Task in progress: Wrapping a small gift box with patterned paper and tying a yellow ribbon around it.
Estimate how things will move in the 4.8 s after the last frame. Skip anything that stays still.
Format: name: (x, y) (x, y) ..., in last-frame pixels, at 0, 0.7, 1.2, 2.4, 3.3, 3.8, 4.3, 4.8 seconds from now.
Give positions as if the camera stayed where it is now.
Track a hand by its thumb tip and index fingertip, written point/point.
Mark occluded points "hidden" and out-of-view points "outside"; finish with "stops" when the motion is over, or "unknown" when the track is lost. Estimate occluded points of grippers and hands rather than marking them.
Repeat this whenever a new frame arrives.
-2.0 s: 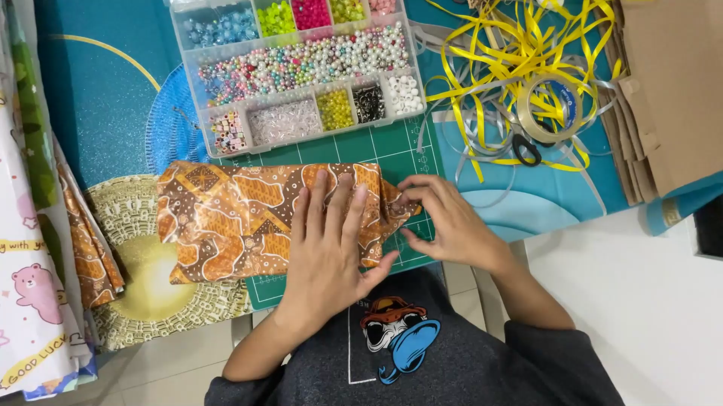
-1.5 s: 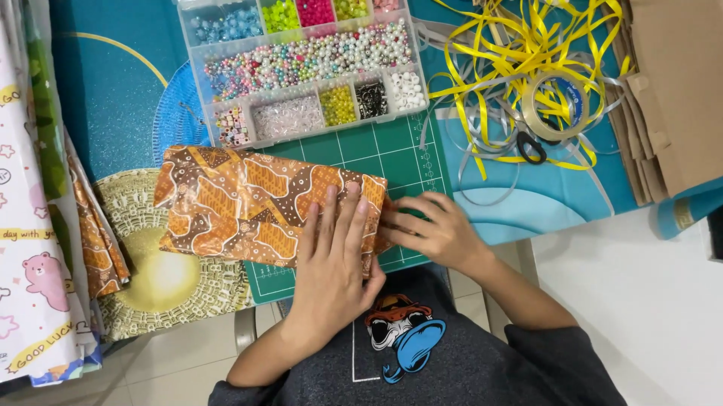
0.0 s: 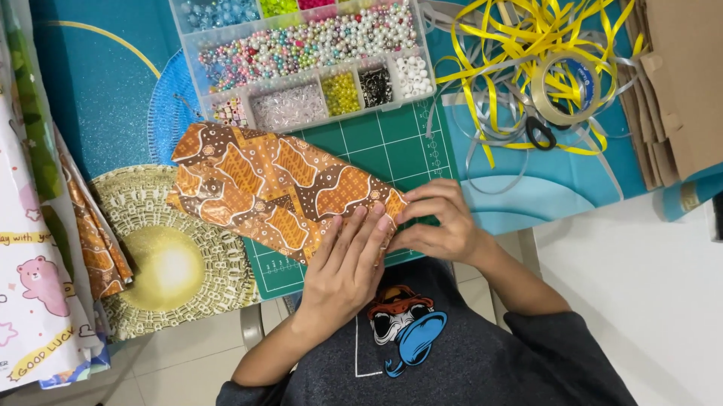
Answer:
left hand: (379, 245)/(384, 221) (380, 244)/(380, 213) (381, 245)/(375, 214) (380, 243)/(367, 212) (380, 243)/(370, 212) (382, 245)/(366, 217) (386, 249)/(369, 225) (283, 291)/(229, 252)
right hand: (384, 250)/(397, 235) (386, 236)/(398, 236) (369, 238)/(364, 236) (393, 246)/(402, 242) (390, 238)/(395, 236) (379, 237)/(386, 226) (375, 230)/(365, 209) (340, 185)/(332, 153)

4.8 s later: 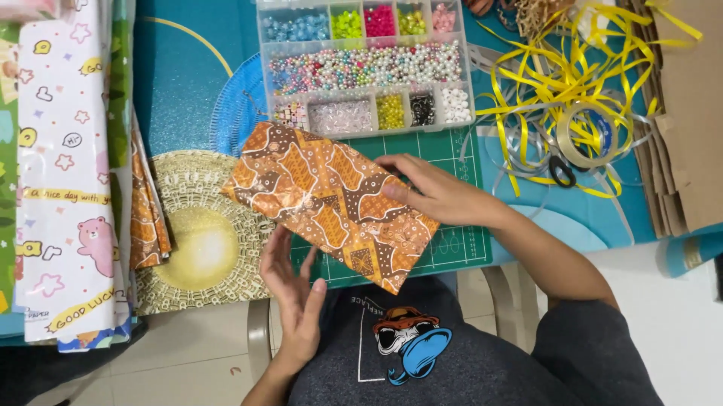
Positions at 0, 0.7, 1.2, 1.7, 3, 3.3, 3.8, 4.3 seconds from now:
gift box wrapped in orange patterned paper: (333, 203) (415, 189) (382, 201) (376, 204) (363, 204) stops
left hand: (320, 279)/(276, 235) (408, 313)/(346, 212) (378, 292)/(342, 211) (429, 266)/(407, 165) (433, 252)/(411, 213) (435, 250)/(410, 217) (435, 251)/(417, 202) (412, 261)/(415, 192)
right hand: (385, 188)/(374, 162) (396, 247)/(397, 253) (508, 263)/(492, 245) (461, 201)/(494, 159) (416, 175)/(415, 136) (406, 170)/(404, 146) (461, 141)/(464, 134) (404, 259)/(406, 185)

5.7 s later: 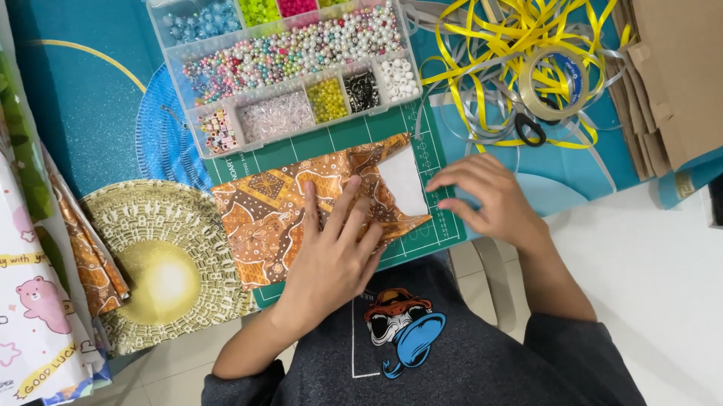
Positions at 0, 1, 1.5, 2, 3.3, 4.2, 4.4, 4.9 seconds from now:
gift box wrapped in orange patterned paper: (307, 217) (303, 216) (302, 216) (301, 221) (296, 222) stops
left hand: (387, 244)/(369, 231) (381, 239)/(368, 230) (390, 235)/(370, 240) (382, 246)/(365, 249) (374, 236)/(363, 224) (366, 227)/(359, 194) (355, 237)/(354, 204) (356, 231)/(352, 203)
right hand: (437, 208)/(430, 191) (393, 265)/(384, 230) (382, 227)/(393, 221) (380, 235)/(381, 222) (373, 205)/(374, 202) (359, 202)/(377, 178) (358, 209)/(377, 189) (369, 206)/(375, 201)

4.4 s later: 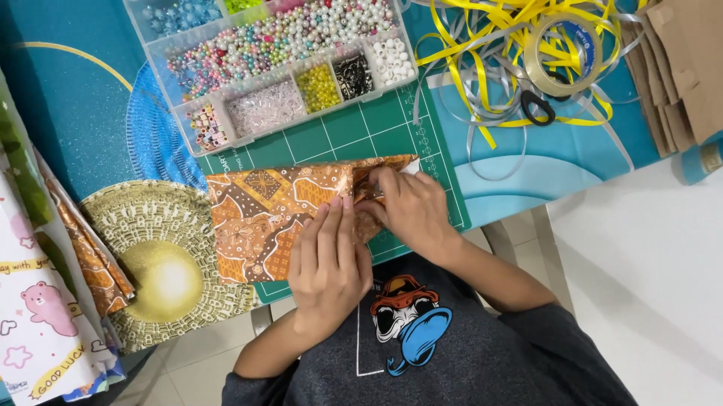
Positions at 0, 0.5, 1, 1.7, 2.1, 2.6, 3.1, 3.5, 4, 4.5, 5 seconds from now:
gift box wrapped in orange patterned paper: (290, 221) (290, 222) (288, 218) (287, 219) (288, 221) (289, 222) (288, 222) (284, 220) (275, 211) stops
left hand: (353, 234)/(350, 200) (353, 227)/(348, 199) (349, 224)/(347, 194) (350, 225)/(346, 194) (352, 225)/(348, 195) (353, 226)/(353, 196) (336, 216)/(353, 186) (336, 212)/(342, 187) (330, 205)/(334, 184) (335, 224)/(335, 195) (332, 223)/(335, 191)
right hand: (358, 203)/(376, 181) (367, 200)/(373, 194) (367, 281)/(364, 246) (364, 264)/(358, 193) (374, 270)/(366, 204) (386, 172)/(390, 154) (385, 197)/(390, 207) (377, 212)/(386, 217) (367, 217)/(362, 220) (346, 240)/(345, 231) (364, 241)/(358, 232)

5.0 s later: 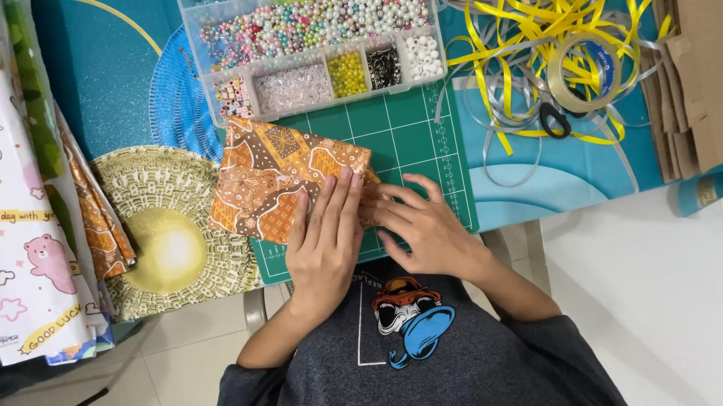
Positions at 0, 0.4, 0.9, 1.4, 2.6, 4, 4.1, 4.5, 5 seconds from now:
left hand: (350, 206)/(358, 173) (346, 206)/(359, 175) (348, 201)/(359, 173) (355, 204)/(358, 173) (356, 193)/(355, 171) (350, 207)/(358, 174) (348, 201)/(357, 174) (350, 189)/(355, 173) (352, 185)/(355, 171)
right hand: (376, 230)/(371, 220) (399, 221)/(388, 183) (381, 196)/(376, 167) (395, 190)/(375, 168) (391, 166)/(373, 166) (354, 226)/(375, 197) (360, 212)/(376, 194) (390, 193)/(394, 197) (363, 204)/(364, 213)

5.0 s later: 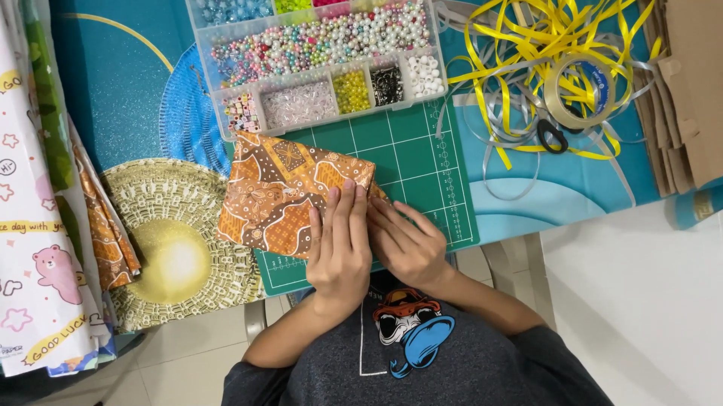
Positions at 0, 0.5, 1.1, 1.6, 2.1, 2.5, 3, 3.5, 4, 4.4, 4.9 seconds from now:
left hand: (354, 199)/(358, 186) (371, 206)/(360, 186) (356, 205)/(358, 189) (355, 206)/(357, 187) (349, 215)/(360, 186) (346, 223)/(361, 196) (342, 223)/(348, 196) (344, 232)/(343, 220) (356, 245)/(341, 226) (345, 241)/(345, 229) (346, 237)/(341, 226)
right hand: (365, 218)/(366, 227) (364, 220)/(363, 224) (383, 225)/(374, 196) (375, 266)/(377, 217) (400, 237)/(389, 216) (409, 260)/(411, 229) (382, 245)/(382, 228) (383, 240)/(394, 241) (360, 244)/(365, 237) (364, 241)/(347, 208) (348, 210)/(323, 192)

